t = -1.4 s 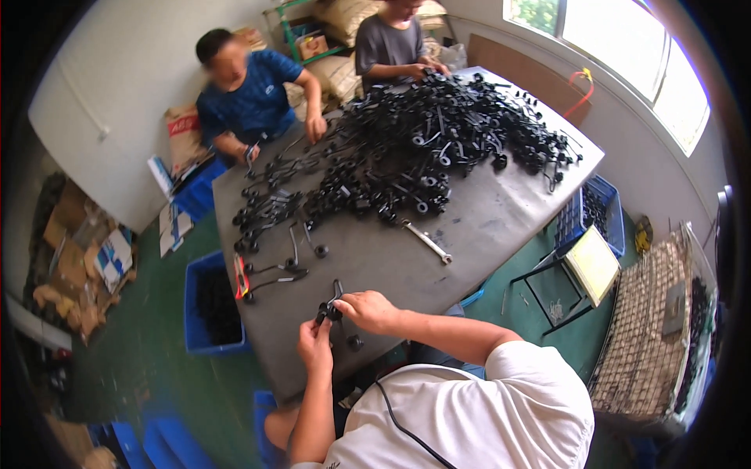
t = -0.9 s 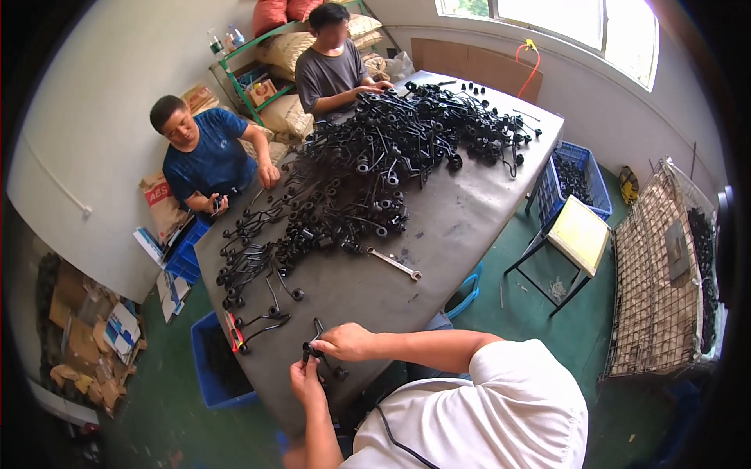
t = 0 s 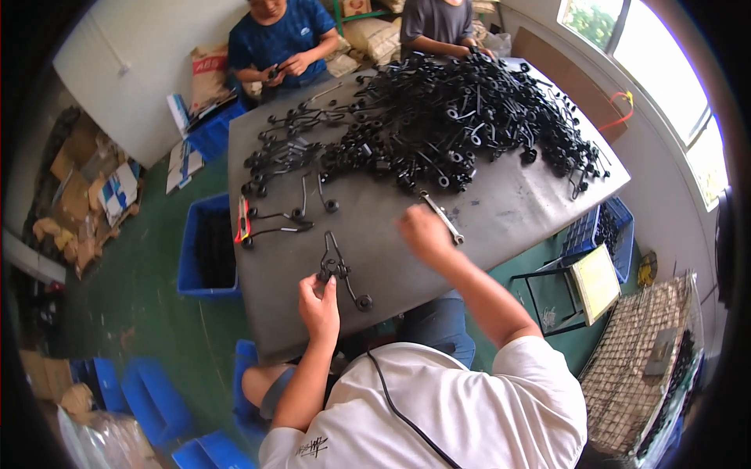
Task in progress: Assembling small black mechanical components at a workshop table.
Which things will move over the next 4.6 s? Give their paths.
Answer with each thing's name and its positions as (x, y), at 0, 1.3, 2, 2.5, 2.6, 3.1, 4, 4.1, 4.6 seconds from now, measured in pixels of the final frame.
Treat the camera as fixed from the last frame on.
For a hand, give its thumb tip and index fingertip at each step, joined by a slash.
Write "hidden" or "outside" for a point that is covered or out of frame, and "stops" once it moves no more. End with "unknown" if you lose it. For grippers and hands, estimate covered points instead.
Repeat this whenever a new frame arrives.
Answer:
silver combination wrench: (441, 217) (380, 294) (440, 211) stops
black wire spring frame with clamp: (337, 271) (345, 269) (246, 345) hidden hidden hidden hidden hidden hidden
black V-shaped wire spring frame: (313, 195) (313, 195) (313, 195) (321, 192) (319, 195) (391, 188) (313, 271) (300, 274) (293, 274)
black bolt clamp: hidden hidden hidden hidden hidden hidden (392, 193) (378, 206) (362, 248)
left hand: (331, 280)/(317, 277) (345, 285)/(327, 273) (245, 352)/(231, 349) (222, 379)/(210, 379) (218, 364)/(205, 362) (279, 292)/(264, 277) (312, 294)/(296, 278) (301, 295)/(285, 278) (362, 261)/(353, 239)
right hand: (398, 226)/(408, 221) (376, 289)/(369, 283) (406, 203)/(414, 199) (331, 210)/(334, 198) (335, 210)/(338, 198) (410, 219)/(415, 208) (387, 202)/(400, 193) (373, 215)/(388, 213) (367, 243)/(371, 239)

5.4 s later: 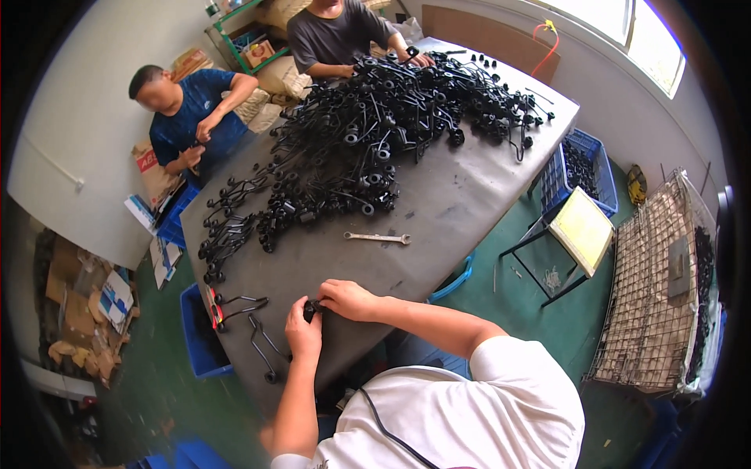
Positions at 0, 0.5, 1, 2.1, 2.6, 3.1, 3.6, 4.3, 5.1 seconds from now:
black V-shaped wire spring frame: (265, 345) (265, 345) (265, 345) (265, 345) (296, 330) (306, 332) stops
black bolt clamp: (311, 308) (315, 309) (324, 302) (326, 302) (308, 309) (300, 324) stops
left hand: (318, 312)/(305, 298) (320, 312)/(308, 298) (326, 308)/(313, 293) (286, 336)/(262, 326) (309, 346)/(300, 348) (300, 336)/(292, 329) (304, 338)/(291, 328) (309, 335)/(292, 320) (308, 339)/(292, 321)
right hand: (323, 304)/(322, 296) (328, 300)/(328, 294) (340, 295)/(336, 290) (336, 301)/(323, 287) (320, 307)/(305, 295) (310, 323)/(293, 312) (309, 322)/(295, 311) (313, 323)/(299, 310) (351, 294)/(342, 280)

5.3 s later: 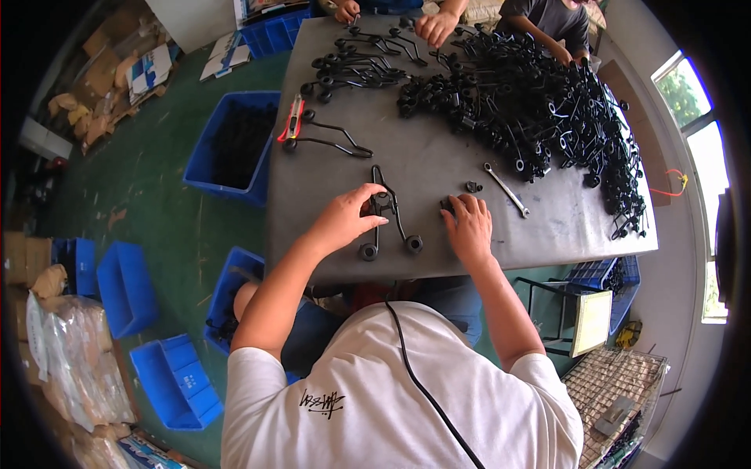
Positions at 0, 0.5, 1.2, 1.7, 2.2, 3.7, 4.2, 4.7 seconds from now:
small black clamp plate: (447, 204) (409, 207) (394, 203) hidden hidden hidden hidden hidden
small black clamp washer: (471, 186) (471, 186) (471, 186) (471, 186) (465, 186) (396, 201) hidden hidden
small black nut: (480, 188) (480, 188) (480, 188) (480, 188) (480, 188) (480, 188) (471, 186) (432, 196)
left hand: (383, 221)/(381, 193) (384, 223)/(383, 192) (383, 222)/(382, 193) (380, 214)/(380, 183) (375, 214)/(358, 207) (379, 210)/(373, 213) stops
right hand: (448, 213)/(452, 197) (418, 203)/(417, 198) (396, 198)/(398, 195) (401, 204)/(407, 193) (463, 190)/(472, 182) (395, 211)/(400, 196) (473, 189)/(477, 182) (434, 202)/(434, 193)

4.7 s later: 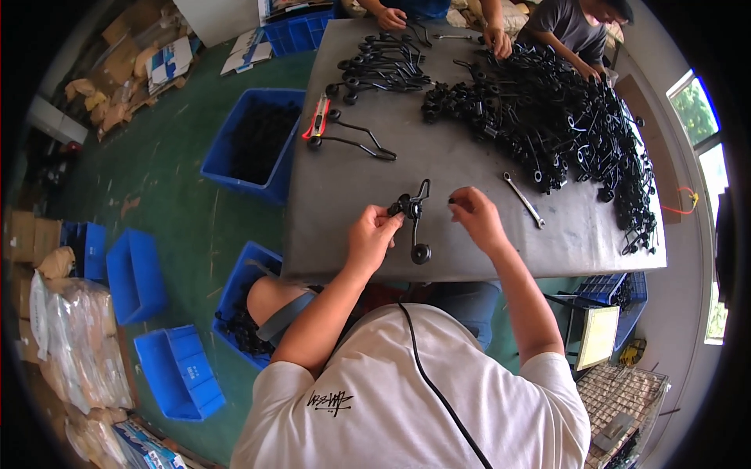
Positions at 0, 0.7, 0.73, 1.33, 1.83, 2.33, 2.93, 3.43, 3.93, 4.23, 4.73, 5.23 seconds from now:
silver combination wrench: (523, 199) (523, 199) (523, 199) (523, 199) (523, 199) (523, 199) (503, 204) (456, 251) (434, 254) (457, 181) (489, 202) (511, 203)
black V-shaped wire spring frame: (415, 217) (417, 221) (417, 220) (419, 221) (419, 224) (416, 216) (414, 207) (416, 210) (418, 210) (418, 206) (253, 254) hidden
black bolt clamp: (406, 206) (409, 211) (409, 211) (410, 210) (409, 213) (414, 212) (410, 200) (412, 204) (414, 204) (415, 201) (241, 248) hidden
small black nut: (452, 202) (422, 213) (423, 212) (425, 215) (422, 216) hidden hidden hidden hidden hidden hidden hidden
left hand: (401, 215)/(393, 217) (404, 219)/(394, 221) (404, 220)/(394, 221) (404, 219)/(395, 220) (404, 221)/(395, 222) (407, 223)/(395, 214) (404, 221)/(387, 201) (407, 227)/(392, 205) (406, 228)/(396, 207) (408, 224)/(397, 201) (248, 264)/(228, 255) (235, 268)/(218, 259)
right hand: (453, 208)/(453, 199) (425, 216)/(435, 217) (424, 215)/(436, 218) (433, 206)/(436, 228) (424, 214)/(432, 216) (434, 211)/(431, 231) (500, 204)/(505, 198) (449, 244)/(452, 238) (438, 244)/(435, 238) (453, 178)/(453, 188) (488, 196)/(500, 197) (369, 159)/(376, 125)

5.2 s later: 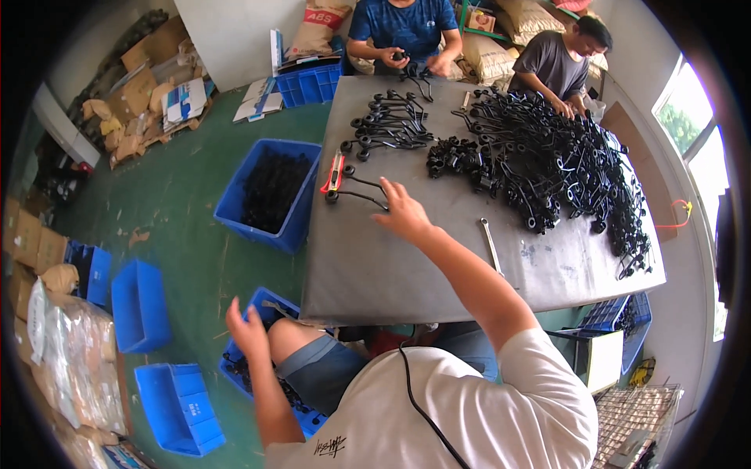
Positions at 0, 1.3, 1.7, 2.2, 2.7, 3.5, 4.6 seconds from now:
black V-shaped wire spring frame: (364, 190) (371, 235) (369, 239) (369, 239) (369, 239) (377, 240) (410, 255)
black bolt clamp: hidden (430, 249) (437, 250) (432, 251) (432, 252) (432, 252) (414, 246)
small black nut: hidden hidden hidden (447, 251) (462, 250) (479, 244) (479, 244)
left hand: (250, 308)/(234, 299) (399, 247)/(390, 214) (430, 256)/(436, 232) (429, 259)/(431, 237) unknown
right hand: (381, 211)/(386, 180) (447, 244)/(443, 238) (469, 241)/(474, 243) (450, 253)/(451, 248) (461, 254)/(460, 246) (437, 261)/(441, 239) (425, 253)/(417, 236)

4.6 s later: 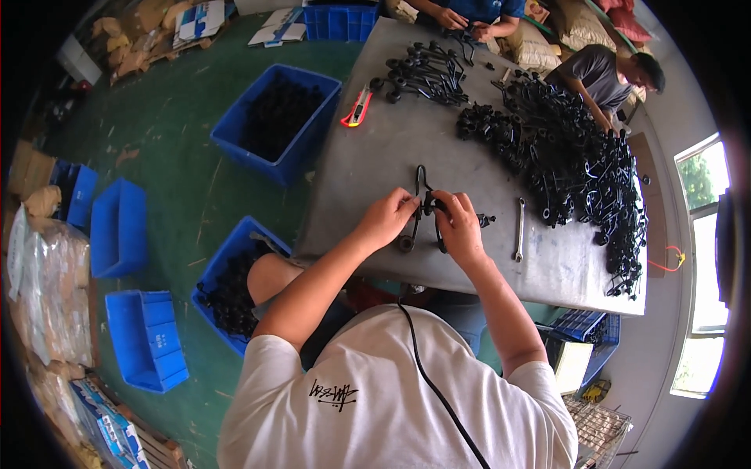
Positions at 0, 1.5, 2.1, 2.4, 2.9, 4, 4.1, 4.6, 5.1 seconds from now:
small black clamp plate: hidden (479, 220) (471, 217) (469, 206) (436, 207) hidden hidden hidden hidden
small black clamp washer: (483, 219) (483, 219) (483, 219) (483, 219) (483, 219) (483, 219) (481, 221) (466, 231) (454, 224)
left hand: (417, 201)/(410, 199) (421, 219)/(423, 190) (418, 219)/(420, 194) (419, 218)/(420, 193) (418, 218)/(422, 191) (411, 208)/(401, 176) (411, 211)/(400, 187) (413, 204)/(399, 199) (415, 208)/(405, 208)
right hand: (439, 212)/(435, 193) (432, 211)/(433, 191) (471, 224)/(473, 212) (471, 210)/(468, 206) (435, 208)/(437, 201) (440, 209)/(438, 205) (463, 218)/(472, 208) (466, 228)/(466, 221) (449, 233)/(454, 219)

